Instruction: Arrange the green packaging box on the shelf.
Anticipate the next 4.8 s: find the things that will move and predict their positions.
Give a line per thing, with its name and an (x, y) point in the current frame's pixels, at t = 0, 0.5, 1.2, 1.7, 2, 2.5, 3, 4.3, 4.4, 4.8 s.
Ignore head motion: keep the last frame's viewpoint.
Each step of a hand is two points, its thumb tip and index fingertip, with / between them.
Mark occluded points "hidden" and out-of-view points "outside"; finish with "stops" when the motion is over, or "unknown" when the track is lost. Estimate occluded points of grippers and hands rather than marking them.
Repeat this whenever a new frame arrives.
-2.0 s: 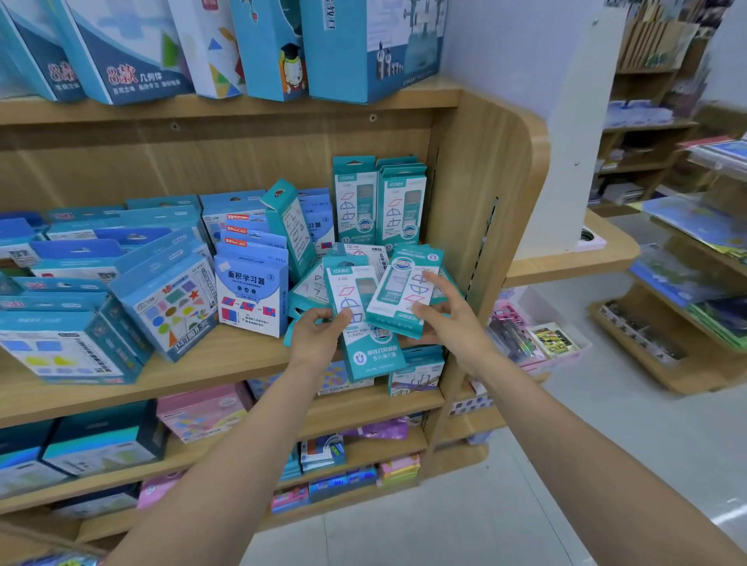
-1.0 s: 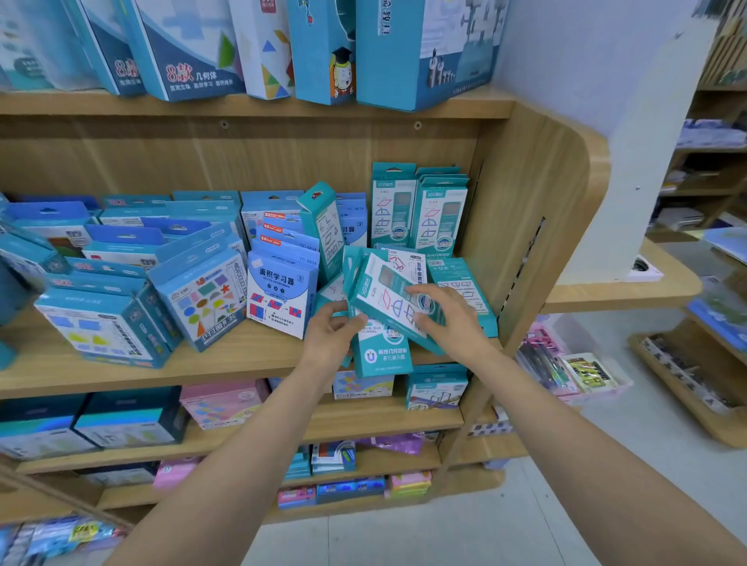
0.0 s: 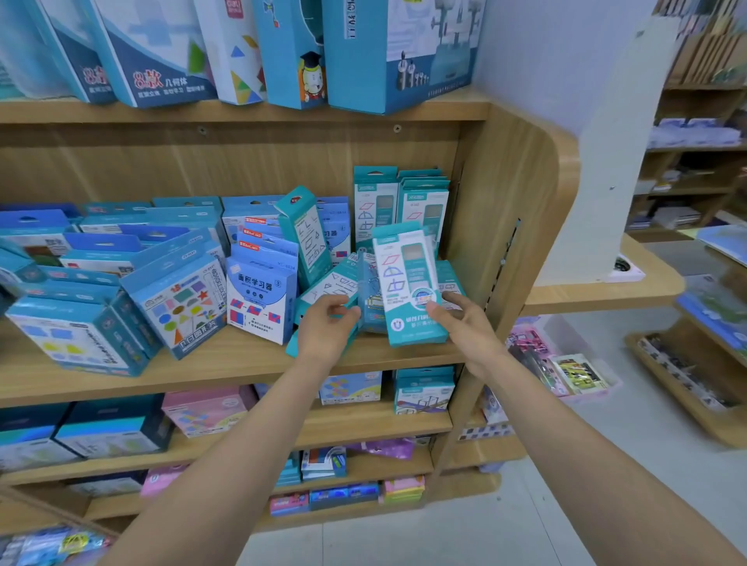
green and white slim box: (409, 284) (397, 277) (410, 258) (406, 245) (405, 238) (409, 242) (418, 262) (402, 327) stops
green and white slim box: hidden hidden (434, 243) (413, 223) (421, 214) (434, 215) (444, 237) (395, 324) stops
green and white slim box: (448, 284) (448, 284) (448, 284) (448, 284) (448, 284) (448, 284) (448, 284) (446, 304) (446, 309) (451, 321)
blue and white box with wireframe shapes: (371, 292) (371, 292) (353, 281) (343, 279) stops
left hand: (357, 302)/(349, 297) (361, 307)/(353, 292) (349, 303)/(339, 279) (389, 265)/(384, 246) (387, 254)/(382, 233) (389, 265)/(383, 235) (385, 276)/(372, 258) (405, 375)/(382, 323) (404, 373)/(381, 323) (404, 373)/(387, 329)
right hand: (425, 305)/(432, 296) (414, 294)/(410, 297) (427, 286)/(436, 272) (418, 272)/(426, 248) (415, 261)/(424, 237) (415, 262)/(428, 251) (431, 279)/(433, 276) (453, 353)/(444, 321) (454, 354)/(445, 327) (453, 378)/(452, 339)

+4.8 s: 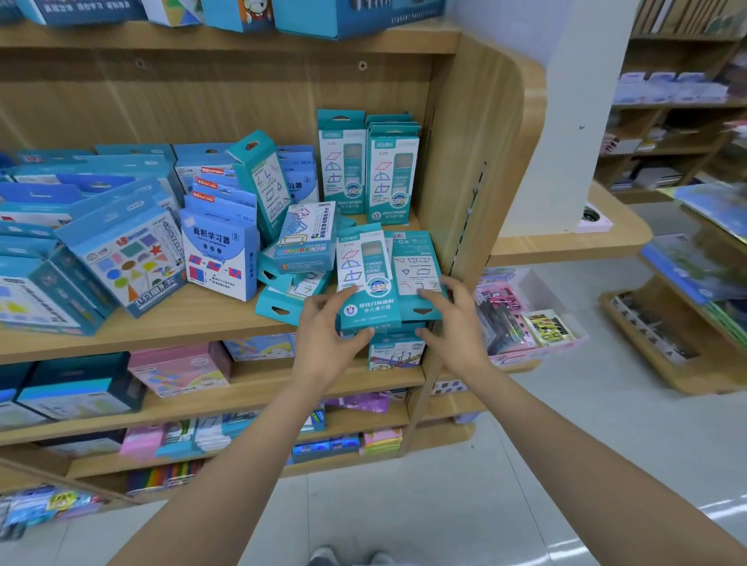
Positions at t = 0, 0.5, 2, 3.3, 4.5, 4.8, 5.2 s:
green and white slim box: (368, 280) (368, 278) (379, 263) (414, 257) stops
green and white slim box: (417, 273) (430, 288) (374, 310) hidden hidden hidden hidden
blue and white box with wireframe shapes: (306, 233) (306, 233) (306, 233) (325, 241) (172, 320) (174, 317) (157, 315)
left hand: (369, 326)/(352, 283) (370, 323)/(353, 281) (346, 284)/(348, 293) (292, 261)/(293, 265) (108, 367)/(101, 335) (116, 375)/(95, 329) (154, 339)/(161, 310)
right hand: (420, 330)/(420, 293) (459, 321)/(447, 301) (380, 261)/(392, 277) (338, 254)/(355, 233) (139, 353)/(151, 348) (156, 359)/(156, 361) (263, 281)/(256, 275)

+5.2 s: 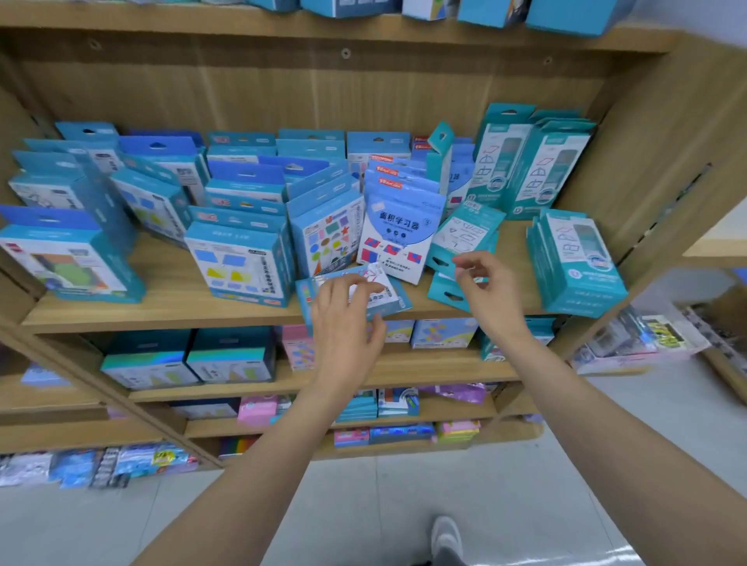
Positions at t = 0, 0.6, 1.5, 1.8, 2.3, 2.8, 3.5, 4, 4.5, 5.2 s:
pair of green and white slim boxes: (465, 245) (484, 249) (489, 287) (488, 293) (508, 296) (501, 279) (500, 272) (527, 264) stops
left hand: (373, 314)/(374, 288) (459, 296)/(450, 268) (469, 325)/(466, 294) (464, 350)/(474, 296) (487, 307)/(503, 274) (491, 286)/(477, 251) (494, 248)/(487, 270) (525, 257)/(532, 253) (443, 218)/(425, 188) (440, 215)/(427, 187)
right hand: (460, 268)/(453, 261) (472, 305)/(474, 251) (495, 346)/(501, 307) (493, 347)/(503, 311) (517, 325)/(539, 273) (536, 256)/(550, 221) (512, 310)/(522, 262) (548, 294)/(544, 257) (461, 209)/(464, 181) (432, 177)/(458, 149)

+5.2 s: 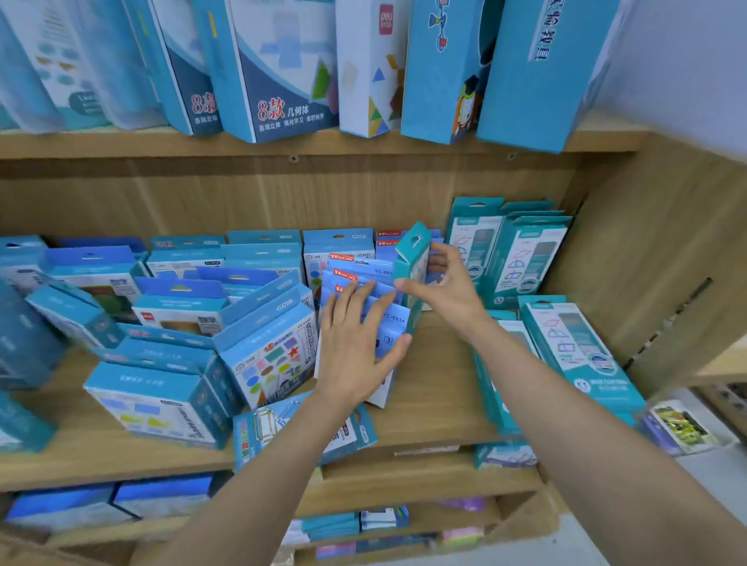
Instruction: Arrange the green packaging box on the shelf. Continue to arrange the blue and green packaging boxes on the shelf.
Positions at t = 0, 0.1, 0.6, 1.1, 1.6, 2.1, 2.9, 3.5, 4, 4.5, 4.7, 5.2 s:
green and white slim box: (412, 271) (430, 274) (514, 312) (517, 363) (514, 356) stops
bunch of periwinkle boxes with red labels: (364, 327) (364, 327) (364, 327) (364, 327) (368, 335) (387, 324) (399, 313) (415, 312) (422, 308) stops
left hand: (405, 331)/(390, 293) (406, 331)/(388, 292) (496, 328)/(486, 329) (503, 356)/(491, 383) (360, 356)/(331, 318) (361, 346)/(340, 307) (403, 323)/(341, 278) (413, 316)/(384, 280) (424, 316)/(390, 280) (339, 342)/(332, 316) (272, 359)/(237, 328) (249, 373)/(207, 330)
right hand: (396, 282)/(424, 248) (415, 274)/(447, 241) (542, 272)/(514, 273) (521, 368)/(516, 339) (377, 359)/(392, 311) (403, 342)/(414, 296) (420, 326)/(421, 287) (436, 310)/(444, 262) (440, 311)/(451, 263) (379, 309)/(375, 273) (310, 350)/(297, 294) (287, 353)/(288, 304)

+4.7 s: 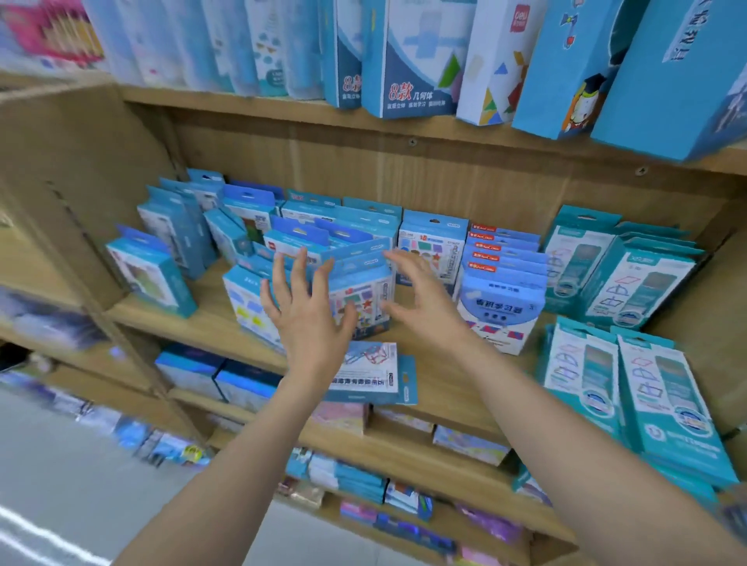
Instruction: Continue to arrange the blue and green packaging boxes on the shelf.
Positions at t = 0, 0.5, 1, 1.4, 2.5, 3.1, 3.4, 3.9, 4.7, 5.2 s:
bunch of blue boxes with multicolored shapes: (360, 292) (353, 293) (356, 299) (404, 300) (422, 277) (425, 268) (424, 270) (430, 254) stops
bunch of teal boxes with yellow and blue shapes: (254, 301) (254, 301) (254, 301) (254, 301) (254, 301) (254, 301) (254, 301) (254, 301) (301, 276) (391, 285)
left hand: (348, 299)/(329, 266) (328, 305)/(308, 263) (331, 299)/(311, 260) (359, 306)/(356, 266) (409, 286)/(395, 249) (412, 283)/(395, 240) (398, 270)/(400, 237) (269, 257)/(256, 236) (281, 287)/(276, 245) (361, 290)/(365, 252)
right hand: (380, 303)/(382, 254) (361, 302)/(374, 263) (359, 304)/(384, 247) (406, 299)/(433, 257) (439, 284)/(452, 227) (445, 269)/(448, 223) (422, 266)/(448, 218) (295, 251)/(299, 232) (311, 286)/(330, 242) (413, 299)/(428, 251)

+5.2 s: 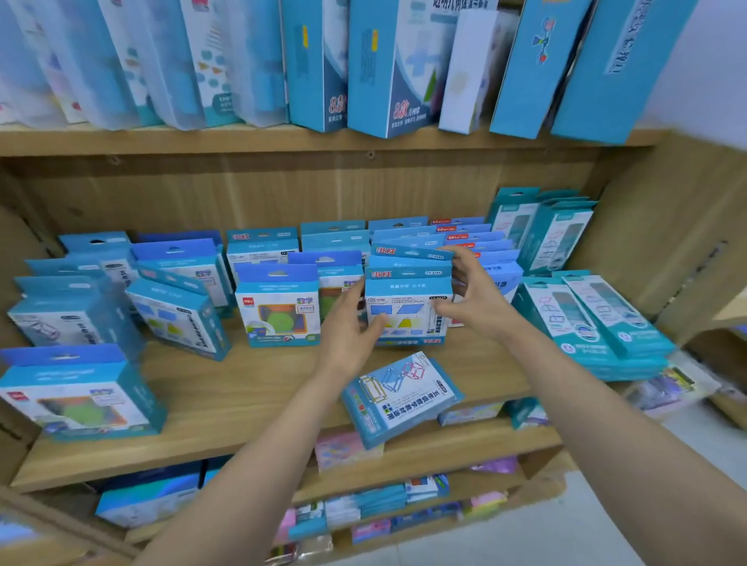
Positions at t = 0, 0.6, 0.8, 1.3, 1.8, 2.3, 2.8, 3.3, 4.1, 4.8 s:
blue and white box with wireframe shapes: (400, 396) (400, 396) (405, 396) (393, 408) (273, 427) (117, 412) (218, 368) (264, 371) (57, 367) (41, 363)
bunch of teal boxes with yellow and blue shapes: (407, 299) (426, 311) stops
blue box with green circle window: (79, 394) (79, 394) (79, 394) (79, 394) (79, 394) (60, 400) (165, 367) (215, 360) (201, 371) (201, 371)
left hand: (383, 314)/(371, 275) (409, 335)/(399, 305) (406, 371)/(375, 343) (386, 407)/(362, 399) (242, 457)/(234, 449) (30, 430)/(4, 403) (147, 401)/(143, 363) (221, 396)/(200, 354) (53, 437)/(42, 375) (116, 412)/(96, 364)
right hand: (437, 304)/(436, 256) (447, 311)/(476, 258) (456, 305)/(476, 276) (407, 396)/(430, 386) (279, 421)/(285, 398) (123, 395)/(133, 370) (223, 362)/(239, 337) (272, 366)/(287, 338) (81, 364)/(105, 334) (226, 337)/(220, 309)

